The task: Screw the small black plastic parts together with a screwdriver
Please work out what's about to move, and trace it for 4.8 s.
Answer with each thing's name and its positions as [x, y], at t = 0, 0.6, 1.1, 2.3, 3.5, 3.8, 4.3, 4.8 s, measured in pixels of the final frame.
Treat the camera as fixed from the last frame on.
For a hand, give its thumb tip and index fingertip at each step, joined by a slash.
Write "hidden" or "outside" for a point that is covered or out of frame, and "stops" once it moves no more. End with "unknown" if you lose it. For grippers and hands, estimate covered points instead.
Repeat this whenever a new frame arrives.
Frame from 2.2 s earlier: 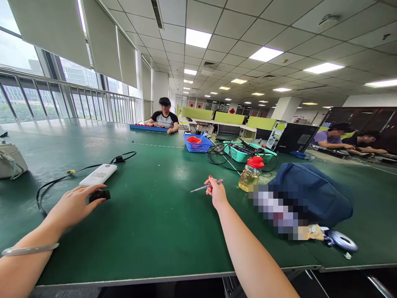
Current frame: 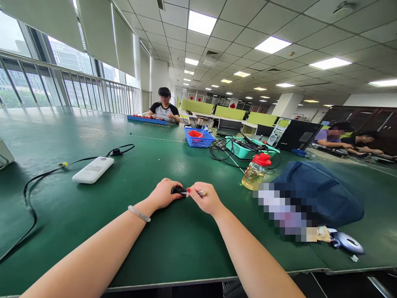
screwdriver with clear handle: [195, 193] [175, 218] [195, 191] [196, 190] [194, 190] [194, 190] [194, 190] [198, 185]
right hand: [188, 189]/[188, 200] [164, 220]/[172, 217] [189, 183]/[190, 196] [189, 184]/[191, 195] [188, 185]/[187, 195] [188, 184]/[187, 195] [188, 185]/[186, 194] [192, 180]/[191, 188]

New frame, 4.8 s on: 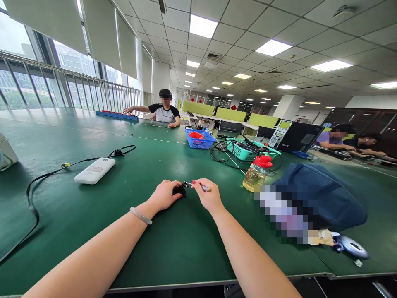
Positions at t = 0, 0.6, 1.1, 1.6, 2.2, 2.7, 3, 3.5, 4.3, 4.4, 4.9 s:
screwdriver with clear handle: [199, 186] [198, 187] [199, 187] [197, 190] [193, 194] [198, 188] [198, 187] [203, 181] [199, 184] [198, 184] [193, 188]
left hand: [181, 195]/[181, 186] [178, 197]/[183, 187] [178, 198]/[182, 187] [178, 198]/[182, 187] [178, 198]/[182, 188] [179, 198]/[182, 187] [180, 193]/[183, 182] [171, 187]/[175, 182] [183, 196]/[183, 190] [180, 193]/[180, 190] [179, 193]/[177, 180]
right hand: [193, 181]/[192, 190] [195, 177]/[193, 189] [197, 177]/[195, 190] [192, 183]/[193, 195] [186, 188]/[187, 200] [194, 181]/[193, 192] [194, 180]/[193, 191] [199, 179]/[198, 180] [195, 183]/[193, 183] [195, 183]/[192, 184] [191, 185]/[188, 187]

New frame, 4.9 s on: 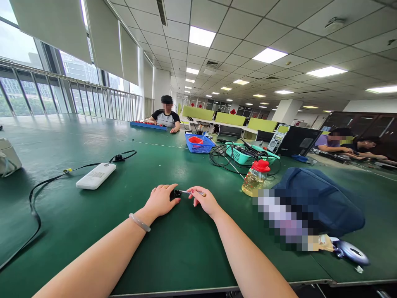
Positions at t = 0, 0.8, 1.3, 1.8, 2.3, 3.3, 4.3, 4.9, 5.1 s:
black plastic housing block: [176, 195] [177, 195] [169, 196] [105, 190] [92, 202] stops
small black plastic insert: hidden hidden hidden hidden [84, 188] [90, 194] [88, 195] [87, 195] [85, 196]
left hand: [179, 198]/[177, 185] [179, 198]/[181, 191] [170, 196]/[169, 195] [105, 190]/[106, 188] [82, 184]/[85, 184] [87, 193]/[95, 192] [83, 197]/[93, 194] [82, 193]/[93, 193] [86, 195]/[95, 195]
right hand: [190, 190]/[187, 192] [199, 182]/[194, 188] stops

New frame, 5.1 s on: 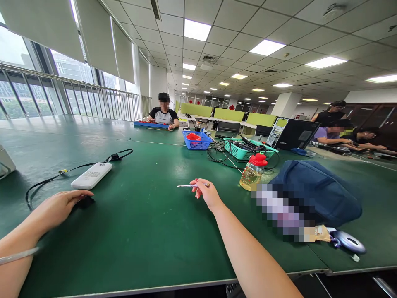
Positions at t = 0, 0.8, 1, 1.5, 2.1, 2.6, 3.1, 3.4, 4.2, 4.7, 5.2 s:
screwdriver with clear handle: [192, 185] [192, 186] [192, 186] [191, 186] [191, 186] [191, 188] [186, 193] [194, 190] [195, 192] [190, 197] [188, 198]
black plastic housing block: [86, 202] [89, 199] [89, 199] [91, 196] [89, 195] [90, 197] [136, 200] [171, 192] [178, 192] stops
small black plastic insert: [80, 196] [74, 200] [70, 192] hidden hidden hidden hidden hidden hidden hidden hidden
left hand: [81, 195]/[91, 195] [77, 198]/[81, 191] [79, 191]/[79, 182] [90, 197]/[98, 188] [90, 198]/[98, 189] [89, 196]/[96, 190] [137, 202]/[142, 192] [170, 191]/[174, 188] [177, 192]/[181, 185] stops
right hand: [195, 179]/[190, 184] [194, 179]/[189, 185] [194, 179]/[189, 185] [194, 179]/[189, 185] [194, 179]/[189, 185] [193, 180]/[188, 186] [189, 182]/[187, 192] [196, 175]/[196, 188] [189, 188]/[190, 197] [180, 198]/[185, 199] [183, 196]/[183, 199]

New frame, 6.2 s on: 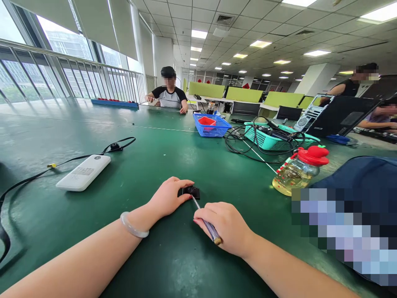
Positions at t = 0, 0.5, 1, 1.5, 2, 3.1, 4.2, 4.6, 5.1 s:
screwdriver with clear handle: [207, 222] [204, 216] [207, 210] [207, 207] [195, 224] [201, 219] [205, 217] stops
right hand: [197, 218]/[198, 222] [196, 221]/[193, 212] [205, 209]/[200, 212] [206, 208]/[201, 205] [195, 234]/[189, 230] [192, 241]/[196, 224] [200, 222]/[201, 222] [201, 220]/[199, 222] [204, 215]/[201, 218]

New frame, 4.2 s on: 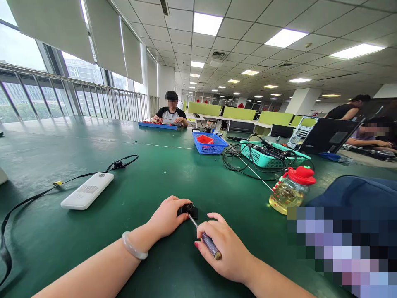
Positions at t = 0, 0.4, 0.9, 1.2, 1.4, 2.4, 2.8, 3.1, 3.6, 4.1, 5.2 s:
screwdriver with clear handle: [205, 237] [204, 236] [206, 234] [205, 233] [205, 234] [207, 235] [206, 233] [207, 231] [208, 227] [209, 224] [212, 228]
small black plastic insert: hidden hidden hidden hidden hidden hidden hidden [192, 204] [192, 200] [195, 197] [212, 199]
left hand: [186, 214]/[192, 204] [188, 214]/[192, 204] [188, 214]/[193, 204] [187, 215]/[193, 203] [188, 214]/[192, 203] [189, 214]/[192, 205] [188, 215]/[192, 205] [188, 215]/[191, 203] [188, 215]/[191, 203] [188, 215]/[192, 203] [189, 222]/[193, 208]
right hand: [200, 242]/[201, 242] [201, 240]/[199, 242] [204, 234]/[201, 238] [204, 234]/[200, 237] [203, 235]/[201, 239] [205, 235]/[202, 240] [205, 233]/[202, 239] [206, 232]/[203, 237] [207, 227]/[203, 232] [207, 225]/[204, 227] [208, 227]/[205, 231]

